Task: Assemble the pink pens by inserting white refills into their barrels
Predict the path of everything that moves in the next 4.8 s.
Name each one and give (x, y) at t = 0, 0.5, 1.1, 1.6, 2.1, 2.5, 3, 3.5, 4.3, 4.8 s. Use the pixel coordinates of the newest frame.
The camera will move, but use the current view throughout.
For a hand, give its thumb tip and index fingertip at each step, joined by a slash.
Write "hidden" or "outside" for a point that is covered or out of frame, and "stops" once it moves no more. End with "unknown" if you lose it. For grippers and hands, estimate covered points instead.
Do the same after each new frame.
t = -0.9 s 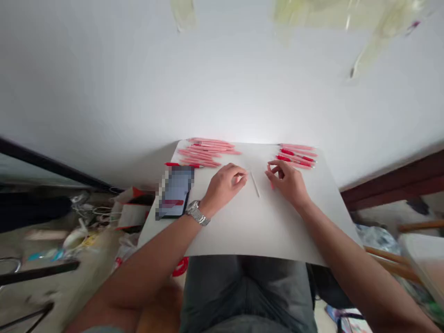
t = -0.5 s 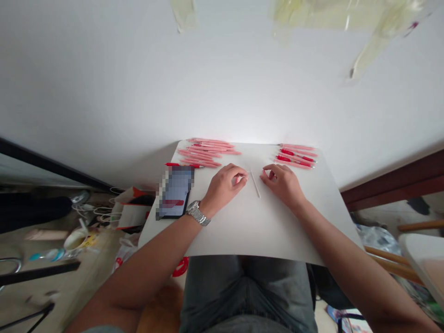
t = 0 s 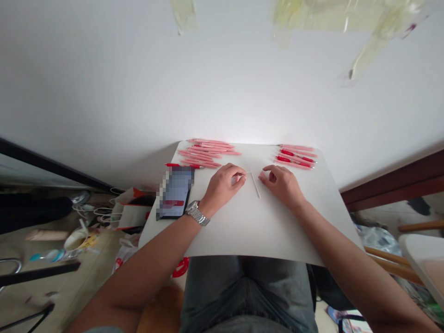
left hand: (244, 177)/(246, 177) (240, 172)/(234, 179) (236, 171)/(232, 179) (234, 170)/(230, 177) (233, 168)/(228, 175) (235, 169)/(231, 176) (239, 171)/(235, 177) (244, 173)/(246, 172) (249, 178)/(251, 178) (249, 178)/(252, 178)
right hand: (262, 176)/(263, 173) (272, 167)/(279, 175) (273, 166)/(279, 176) (274, 165)/(280, 175) (277, 165)/(282, 172) (275, 172)/(278, 173) (275, 174)/(278, 175) (275, 173)/(276, 175) (274, 169)/(275, 171) (273, 169)/(274, 171)

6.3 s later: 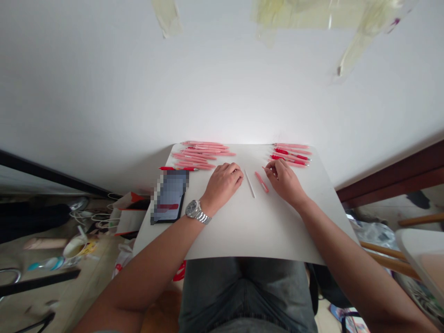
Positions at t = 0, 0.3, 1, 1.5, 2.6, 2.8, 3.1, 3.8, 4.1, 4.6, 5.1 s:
small pink pen tip: (264, 167) (263, 168) (255, 173) (257, 174) (255, 175) (254, 174) (255, 174) (254, 174) (255, 175) (251, 178) (250, 179)
tiny metal spring: hidden hidden hidden (242, 170) (246, 175) (246, 175) (245, 175) (246, 175) (246, 175) (248, 177) (248, 179)
right hand: (267, 169)/(268, 171) (266, 170)/(267, 172) (257, 176)/(259, 177) (257, 176)/(262, 177) (257, 176)/(260, 175) (257, 176)/(259, 175) (257, 176)/(260, 175) (257, 176)/(260, 175) (257, 177)/(259, 176) (254, 181)/(257, 179) (254, 182)/(255, 179)

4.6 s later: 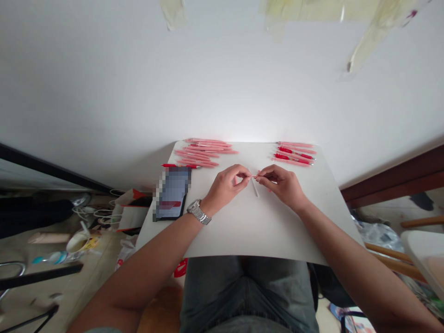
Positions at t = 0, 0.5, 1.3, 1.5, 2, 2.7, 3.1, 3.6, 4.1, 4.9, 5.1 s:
pink pen barrel: (266, 183) (266, 183) (266, 183) (266, 183) (266, 183) (266, 183) (266, 183) (266, 183) (263, 178) (263, 173) (264, 173)
small pink pen tip: (255, 177) (254, 178) (254, 179) (254, 178) (254, 178) (253, 179) (252, 175) (249, 171) (247, 169) stops
left hand: (249, 178)/(251, 178) (249, 178)/(250, 177) (250, 180)/(250, 180) (250, 180)/(251, 180) (251, 180)/(252, 180) (250, 180)/(252, 180) (251, 178)/(250, 179) (247, 175)/(254, 168) (247, 174)/(250, 169) stops
right hand: (258, 180)/(261, 178) (258, 181)/(258, 178) (257, 181)/(258, 180) (257, 180)/(258, 180) (257, 180)/(259, 180) (257, 181)/(258, 180) (262, 173)/(265, 172) (260, 181)/(267, 178) (260, 176)/(268, 179) (264, 173)/(265, 172) (264, 172)/(264, 168)

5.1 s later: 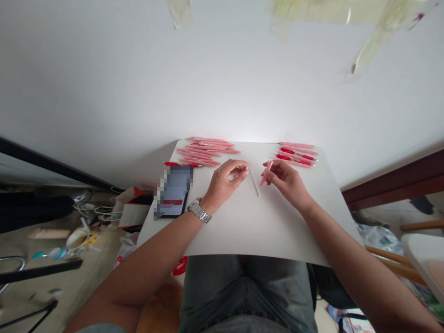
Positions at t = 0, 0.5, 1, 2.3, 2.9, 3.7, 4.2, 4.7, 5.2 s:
pink pen barrel: (266, 173) (266, 172) (257, 175) (255, 174) (254, 175) (248, 174) (249, 173) (248, 172) (253, 176)
left hand: (248, 173)/(250, 168) (246, 172)/(246, 166) (243, 166)/(241, 162) (244, 168)/(244, 166) (248, 172)/(249, 167) (249, 171)/(249, 169) (252, 175)/(250, 174) stops
right hand: (266, 172)/(265, 168) (268, 171)/(270, 172) (263, 177)/(266, 177) (260, 178)/(262, 178) (259, 180)/(260, 179) (260, 177)/(260, 177) (261, 180)/(259, 180) (261, 179)/(259, 180) (255, 184)/(254, 179)

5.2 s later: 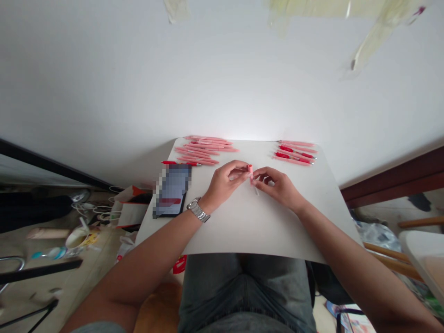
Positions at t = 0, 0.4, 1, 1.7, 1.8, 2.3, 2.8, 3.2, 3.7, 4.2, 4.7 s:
white pen refill: (256, 189) (256, 189) (256, 189) (256, 189) (256, 189) (256, 189) (256, 189) (256, 189) (256, 189) (254, 182) (258, 180)
pink pen barrel: (251, 174) (262, 168) (270, 161) (273, 159) (271, 161) (270, 161) (257, 166) (250, 173) (245, 172) stops
left hand: (251, 175)/(251, 171) (249, 172)/(246, 166) (245, 167)/(246, 166) (245, 168)/(246, 168) (245, 167)/(246, 168) (245, 167)/(246, 168) (247, 169)/(247, 168) (250, 172)/(250, 170) (246, 167)/(246, 166) stops
right hand: (254, 182)/(253, 178) (260, 176)/(261, 174) (267, 168)/(268, 169) (270, 166)/(271, 166) (268, 169)/(268, 169) (266, 168)/(268, 169) (258, 177)/(258, 175) (254, 182)/(252, 181) (256, 182)/(259, 181) (257, 186)/(260, 185) (265, 184)/(266, 185)

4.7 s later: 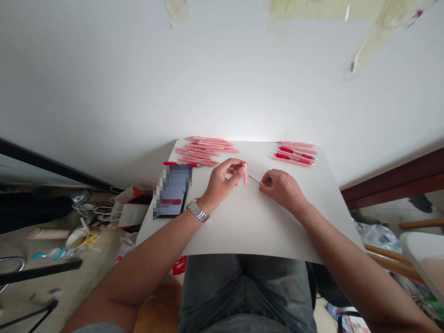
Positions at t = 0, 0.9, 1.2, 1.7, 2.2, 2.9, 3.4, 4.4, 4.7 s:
white pen refill: (258, 180) (268, 166) (272, 163) (278, 163) (275, 164) (260, 171) stops
left hand: (247, 169)/(246, 167) (247, 170)/(248, 168) (251, 173)/(251, 172) (252, 177)/(256, 176) (253, 179)/(256, 176) (254, 180)/(256, 177) (254, 179)/(256, 177) (253, 179)/(254, 176) (253, 180)/(251, 170)
right hand: (265, 185)/(266, 186) (267, 175)/(269, 176) (270, 170)/(272, 167) (275, 165)/(275, 166) (272, 168)/(272, 167) (262, 176)/(260, 174) (269, 170)/(266, 170) (264, 174)/(264, 174) (261, 178)/(259, 176)

